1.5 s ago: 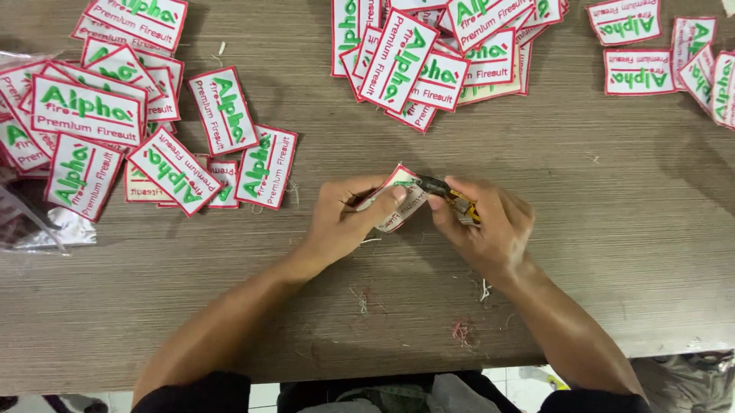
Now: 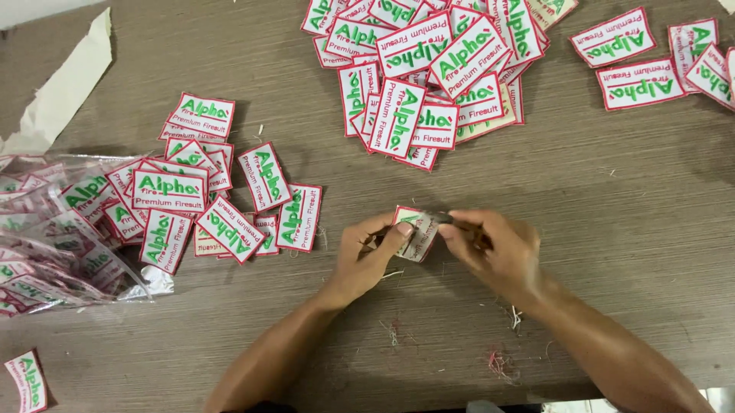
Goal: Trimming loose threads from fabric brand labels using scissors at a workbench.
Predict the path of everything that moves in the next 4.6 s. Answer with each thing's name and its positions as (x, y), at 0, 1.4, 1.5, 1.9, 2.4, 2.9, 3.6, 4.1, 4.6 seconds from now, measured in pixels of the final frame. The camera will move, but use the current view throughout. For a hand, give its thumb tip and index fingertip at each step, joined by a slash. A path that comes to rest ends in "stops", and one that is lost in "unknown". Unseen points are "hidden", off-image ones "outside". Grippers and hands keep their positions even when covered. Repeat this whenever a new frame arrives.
white Alpha label with red border: (415, 233) (440, 212) (444, 200) (421, 222) (423, 233) (422, 246) (434, 220) (443, 201) (423, 211)
yellow and black thread snips: (457, 224) (498, 201) (497, 224) (455, 224) (443, 230) (453, 225) (486, 209) (501, 196) (481, 214)
left hand: (411, 227)/(418, 218) (369, 198)/(390, 214) (359, 204)/(396, 215) (410, 227)/(407, 210) (412, 230)/(408, 230) (418, 231)/(412, 232) (369, 222)/(388, 196) (377, 202)/(383, 197) (329, 188)/(344, 204)
right hand: (447, 230)/(456, 213) (473, 199)/(465, 205) (467, 211)/(467, 211) (446, 251)/(453, 215) (432, 233)/(452, 225) (439, 230)/(457, 213) (466, 204)/(471, 208) (477, 191)/(480, 198) (455, 211)/(464, 213)

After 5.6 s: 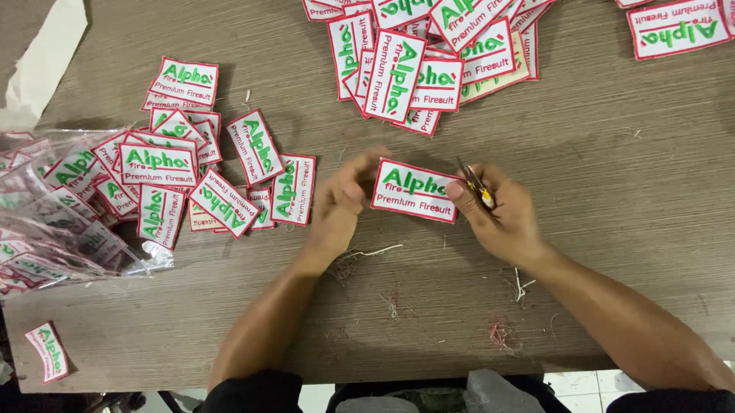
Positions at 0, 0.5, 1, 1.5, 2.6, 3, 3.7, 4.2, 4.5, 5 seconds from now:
white Alpha label with red border: (418, 190) (411, 191) (399, 179) (424, 169) (430, 213) (430, 215) (419, 208) (420, 214) (422, 217) (434, 229)
yellow and black thread snips: (478, 187) (470, 200) (472, 203) (496, 177) (471, 198) (462, 204) (448, 192) (443, 199) (448, 206) (451, 200)
left hand: (358, 176)/(378, 154) (403, 183)/(401, 183) (387, 174)/(388, 175) (429, 248)/(433, 215) (406, 200)/(419, 198) (412, 204)/(423, 202) (401, 199)/(415, 197) (408, 205)/(421, 203) (407, 205)/(421, 204) (421, 211)/(432, 210)
right hand: (454, 182)/(459, 186) (439, 207)/(454, 181) (444, 209)/(443, 205) (457, 186)/(461, 196) (448, 192)/(442, 198) (433, 198)/(439, 217) (441, 199)/(461, 192) (436, 207)/(458, 198) (434, 210)/(457, 201) (425, 225)/(441, 183)

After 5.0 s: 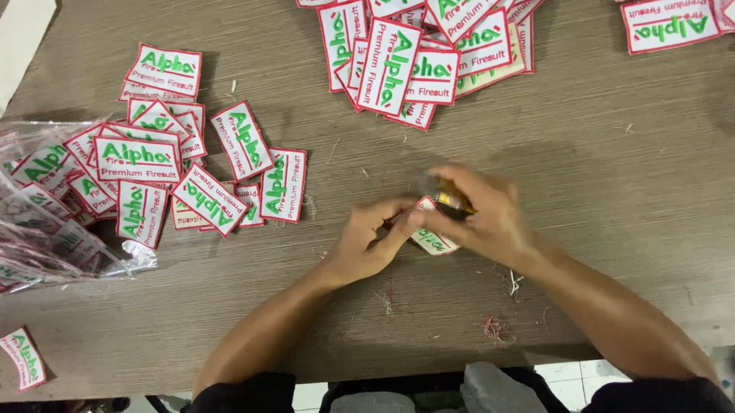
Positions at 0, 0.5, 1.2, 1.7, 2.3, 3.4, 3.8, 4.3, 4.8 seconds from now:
white Alpha label with red border: (432, 227) (415, 207) (412, 199) (400, 231) (401, 234) (433, 178) (429, 171) (431, 174) (425, 194)
yellow and black thread snips: (448, 197) (465, 196) (467, 193) (455, 199) (443, 203) (500, 159) (500, 156) (437, 192) (434, 188)
left hand: (418, 210)/(430, 208) (347, 159)/(361, 152) (405, 190)/(402, 182) (404, 201)/(409, 195) (405, 201)/(411, 199) (414, 222)/(418, 202) (408, 215)/(415, 202) (402, 204)/(412, 195) (399, 206)/(410, 210)
right hand: (422, 223)/(438, 180) (434, 192)/(440, 205) (439, 187)/(443, 203) (436, 200)/(442, 213) (429, 201)/(442, 217) (473, 152)/(475, 168) (472, 148)/(478, 161) (420, 199)/(441, 178) (437, 194)/(446, 182)

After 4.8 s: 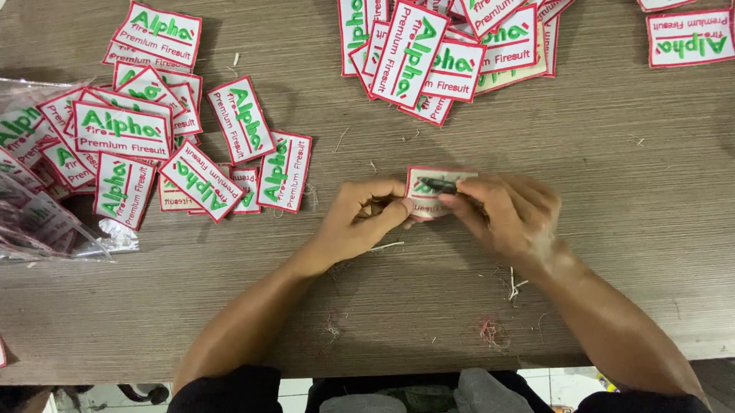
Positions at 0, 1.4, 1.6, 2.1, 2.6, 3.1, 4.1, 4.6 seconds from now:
white Alpha label with red border: (440, 193) (440, 191) (437, 190) (432, 194) (446, 188) (443, 182) (418, 189) (417, 192)
yellow and black thread snips: (448, 187) (444, 194) (444, 195) (440, 201) (487, 182) (503, 213) (468, 213) (467, 215)
left hand: (411, 204)/(422, 208) (411, 194)/(411, 183) (411, 192)/(409, 187) (408, 198)/(403, 202) (387, 190)/(409, 193) (362, 162)/(409, 159) (388, 168)/(387, 167) (356, 151)/(366, 131)
right hand: (451, 194)/(463, 182) (437, 206)/(457, 193) (436, 207)/(457, 195) (435, 211)/(455, 200) (460, 183)/(468, 180) (462, 202)/(455, 190) (438, 209)/(435, 199) (438, 213)/(434, 202)

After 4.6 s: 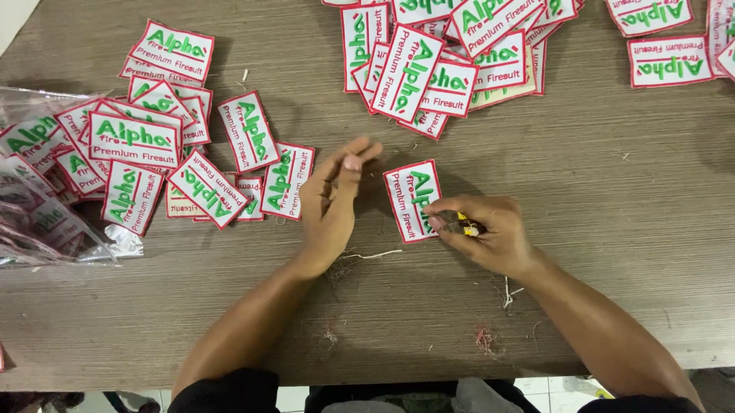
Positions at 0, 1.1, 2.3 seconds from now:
white Alpha label with red border: (415, 201) (424, 186) (437, 170)
yellow and black thread snips: (462, 223) (475, 204) (484, 190)
left hand: (357, 161)/(367, 142) (415, 223)/(408, 237) (406, 203)/(410, 200)
right hand: (434, 221)/(430, 210) (453, 198)/(467, 185) (451, 193)/(477, 187)

